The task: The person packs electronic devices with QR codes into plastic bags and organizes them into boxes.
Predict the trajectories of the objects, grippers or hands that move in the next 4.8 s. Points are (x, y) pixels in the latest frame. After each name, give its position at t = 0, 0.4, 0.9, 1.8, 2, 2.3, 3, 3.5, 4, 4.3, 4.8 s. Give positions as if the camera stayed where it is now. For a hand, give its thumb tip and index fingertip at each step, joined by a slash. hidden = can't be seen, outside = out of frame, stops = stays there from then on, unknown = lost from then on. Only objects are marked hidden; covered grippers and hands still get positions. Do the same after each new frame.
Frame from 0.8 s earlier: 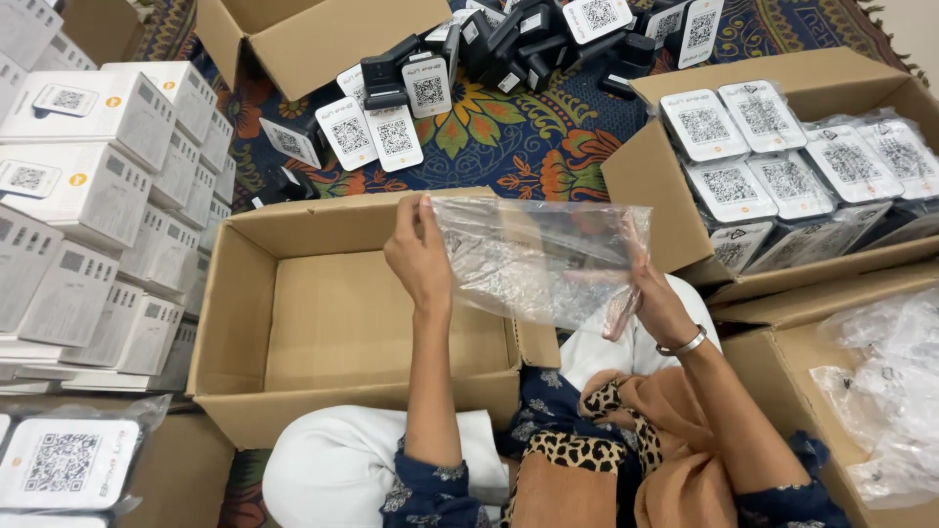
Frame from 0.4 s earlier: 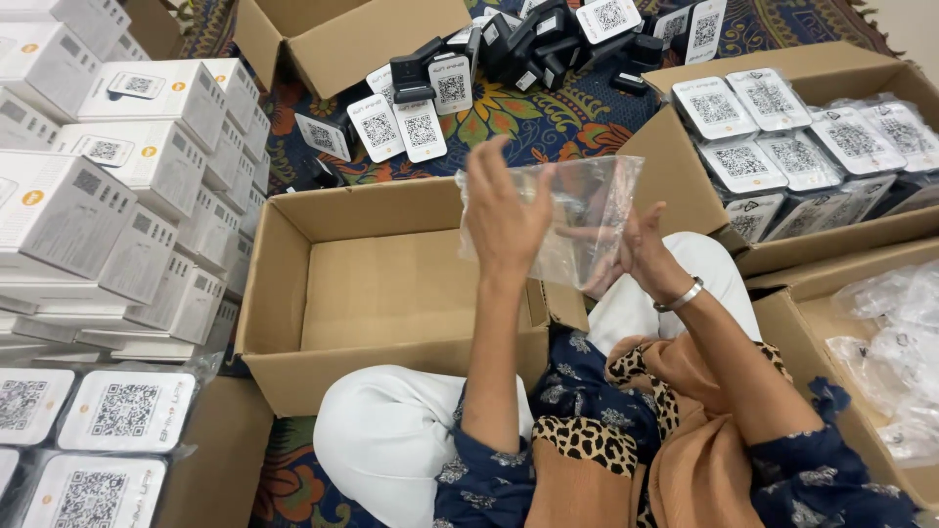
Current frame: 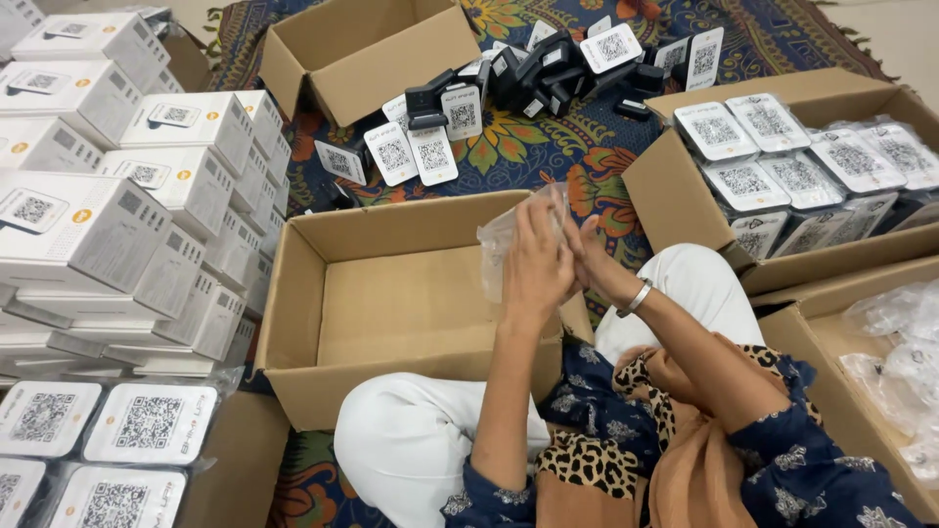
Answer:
clear plastic bag: (522, 242) (481, 218) (311, 113) (355, 180) (355, 177) (352, 174) (439, 168) (483, 200) (512, 200) (504, 226) (512, 245)
black device with white QR code face: (433, 155) (433, 155) (433, 155) (433, 155) (415, 146) (418, 150) (626, 215) (567, 222) (553, 226) (547, 230) (537, 234)
left hand: (563, 244)/(549, 202) (458, 214)/(453, 210) (362, 118)/(350, 81) (397, 180)/(384, 142) (398, 182)/(389, 142) (398, 174)/(393, 141) (433, 188)/(444, 153) (487, 225)/(484, 200) (487, 244)/(502, 194) (475, 247)/(500, 193) (485, 259)/(494, 213)
right hand: (596, 220)/(554, 199) (570, 165)/(535, 191) (488, 152)/(480, 164) (434, 174)/(441, 174) (422, 182)/(429, 178) (432, 180)/(437, 184) (658, 251)/(638, 242) (617, 238)/(578, 228) (599, 260)/(571, 242) (586, 255)/(569, 244) (570, 258)/(565, 258)

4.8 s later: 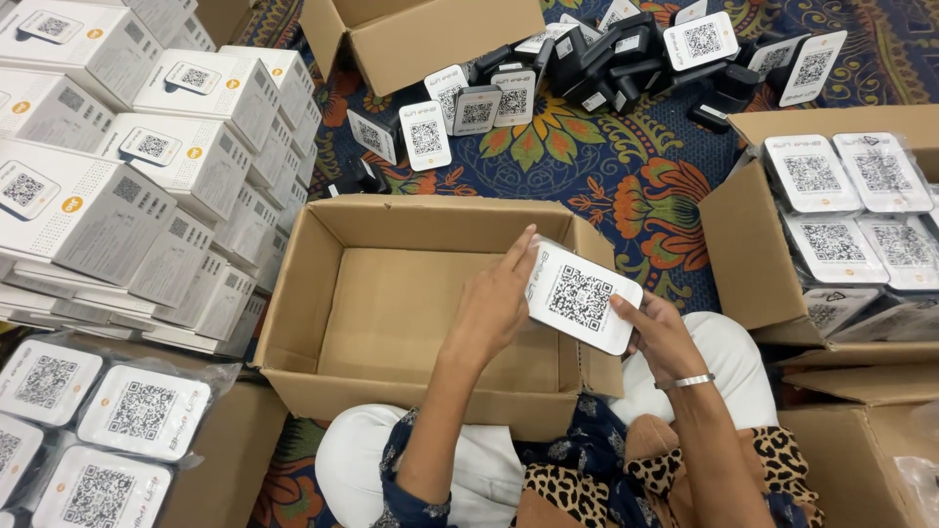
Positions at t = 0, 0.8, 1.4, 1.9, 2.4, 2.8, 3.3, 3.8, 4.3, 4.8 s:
clear plastic bag: (546, 282) (545, 283) (514, 303) (502, 296) (493, 296) (495, 309) (492, 316) (500, 323) (510, 229) (846, 237)
black device with white QR code face: (581, 298) (495, 289) (490, 330) (482, 317) (494, 314) (497, 314) (501, 317) (516, 311) (604, 209) outside
left hand: (511, 293)/(530, 239) (578, 319)/(600, 260) (502, 266)/(495, 228) (474, 268)/(478, 264) (441, 294)/(416, 272) (482, 269)/(485, 260) (487, 270)/(477, 258) (503, 326)/(497, 299) (483, 255)/(472, 238) (814, 288)/(794, 262)
right hand: (615, 299)/(607, 294) (539, 278)/(546, 284) (517, 283)/(514, 280) (554, 283)/(547, 276) (511, 297)/(538, 231) (505, 280)/(497, 273) (497, 284)/(504, 276) (509, 261)/(508, 261) (562, 249)/(579, 226) (873, 266)/(885, 239)

